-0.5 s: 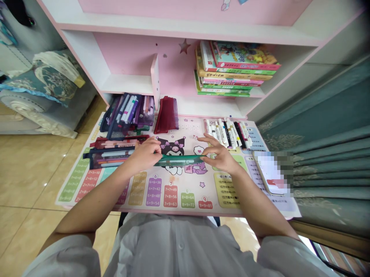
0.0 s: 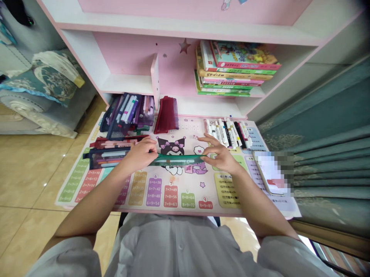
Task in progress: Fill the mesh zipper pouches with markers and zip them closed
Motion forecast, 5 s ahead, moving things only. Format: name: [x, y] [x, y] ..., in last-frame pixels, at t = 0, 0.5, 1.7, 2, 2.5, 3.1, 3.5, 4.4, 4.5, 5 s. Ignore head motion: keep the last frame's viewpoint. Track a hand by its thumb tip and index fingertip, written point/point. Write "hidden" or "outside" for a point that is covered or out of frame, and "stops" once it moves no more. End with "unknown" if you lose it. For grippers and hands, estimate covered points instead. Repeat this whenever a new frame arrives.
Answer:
green mesh zipper pouch: [176, 160] [176, 160] [174, 159] [175, 159] [178, 161] [115, 151] [119, 147] [114, 149] stops
navy mesh zipper pouch with markers: [125, 115] [125, 115] [125, 115] [125, 115] [125, 115] [125, 115] [125, 115] [124, 175] [124, 174] [127, 174]
left hand: [155, 154]/[154, 159] [151, 153]/[150, 157] [142, 150]/[140, 154] [145, 151]/[142, 155] [148, 158]/[149, 160] [81, 154]/[84, 156] [90, 156]/[96, 154] [133, 137]/[126, 128] [132, 138]/[122, 127] [131, 138]/[120, 136]
right hand: [200, 157]/[203, 159] [201, 157]/[203, 160] [202, 157]/[204, 159] [201, 156]/[203, 159] [207, 149]/[208, 150] [145, 148]/[142, 148] [143, 153]/[143, 149] [176, 128]/[177, 128] [175, 129]/[175, 128] [156, 145]/[156, 141]

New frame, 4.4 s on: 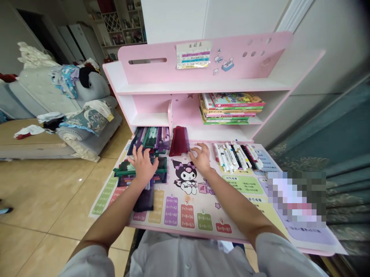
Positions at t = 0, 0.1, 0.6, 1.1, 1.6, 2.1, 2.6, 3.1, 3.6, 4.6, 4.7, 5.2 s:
navy mesh zipper pouch with markers: [145, 192] [145, 192] [148, 192] [149, 191] [150, 170] [152, 162] [150, 160] [141, 158] stops
red mesh zipper pouch: [179, 141] [179, 141] [179, 141] [179, 141] [179, 141] [179, 141] [181, 141] [188, 161] [197, 163] [187, 176] stops
left hand: [156, 158]/[151, 150] [154, 158]/[147, 150] [153, 159]/[145, 157] [155, 166]/[147, 157] [147, 181]/[141, 170] [146, 165]/[147, 167] [148, 162]/[150, 160] [174, 158]/[175, 164] [188, 165]/[186, 168] [210, 176]/[206, 176] [210, 174]/[207, 177] [206, 174]/[205, 177]
right hand: [190, 151]/[190, 151] [189, 152]/[189, 151] [174, 165]/[174, 162] [150, 168]/[154, 156] [156, 161]/[162, 160] [179, 143]/[185, 142] [183, 141]/[183, 145] [192, 166]/[195, 172] [210, 172]/[219, 157] [210, 174]/[210, 175] stops

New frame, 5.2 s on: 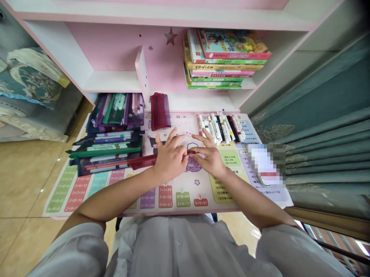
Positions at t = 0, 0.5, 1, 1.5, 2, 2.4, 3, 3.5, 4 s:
left hand: [185, 154]/[184, 158] [183, 153]/[183, 158] [180, 154]/[180, 158] [178, 154]/[179, 158] [176, 154]/[177, 158] [173, 154]/[174, 159] [168, 155]/[169, 160] [165, 156]/[167, 161] [164, 156]/[162, 163]

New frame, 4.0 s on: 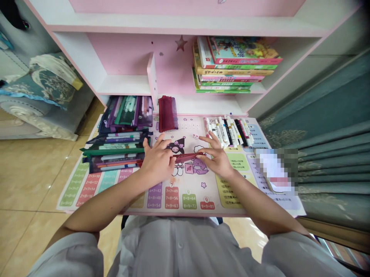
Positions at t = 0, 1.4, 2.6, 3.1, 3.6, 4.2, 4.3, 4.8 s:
left hand: [172, 156]/[170, 163] [164, 158]/[163, 165] [156, 158]/[157, 165] [153, 158]/[153, 165] [150, 159]/[149, 166] [145, 160]/[144, 166] [145, 160]/[144, 166] [140, 160]/[139, 167]

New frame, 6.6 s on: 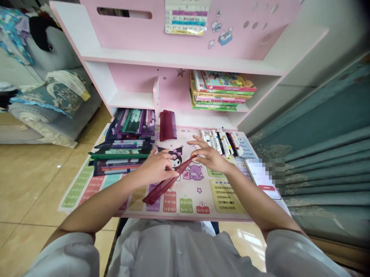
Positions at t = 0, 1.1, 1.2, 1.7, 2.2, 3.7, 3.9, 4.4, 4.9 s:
red mesh zipper pouch: [170, 180] [175, 168] stops
white marker: hidden hidden hidden hidden hidden hidden hidden [203, 140] [177, 154]
left hand: [177, 173]/[170, 177] [170, 158]/[168, 166] stops
right hand: [192, 158]/[191, 160] [179, 163]/[186, 165] [184, 153]/[190, 157] [201, 140]/[203, 140] [202, 140]/[203, 138] [186, 146]/[188, 149] [203, 140]/[205, 141] [202, 143]/[205, 143] [178, 164]/[182, 169]

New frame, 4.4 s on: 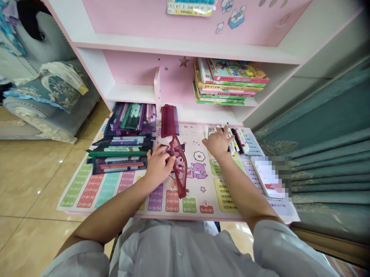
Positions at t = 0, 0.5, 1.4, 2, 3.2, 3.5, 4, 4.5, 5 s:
white marker: [207, 136] [179, 152] [176, 162] stops
white marker with teal band: hidden [212, 142] [212, 140] [212, 138] [187, 156] [181, 160] stops
right hand: [206, 139]/[208, 139] [181, 162]/[185, 168] [205, 139]/[208, 138] [215, 140]/[218, 137] [186, 154]/[189, 159] [178, 158]/[182, 164] [174, 160]/[179, 164] [208, 137]/[210, 137] [212, 140]/[217, 138]

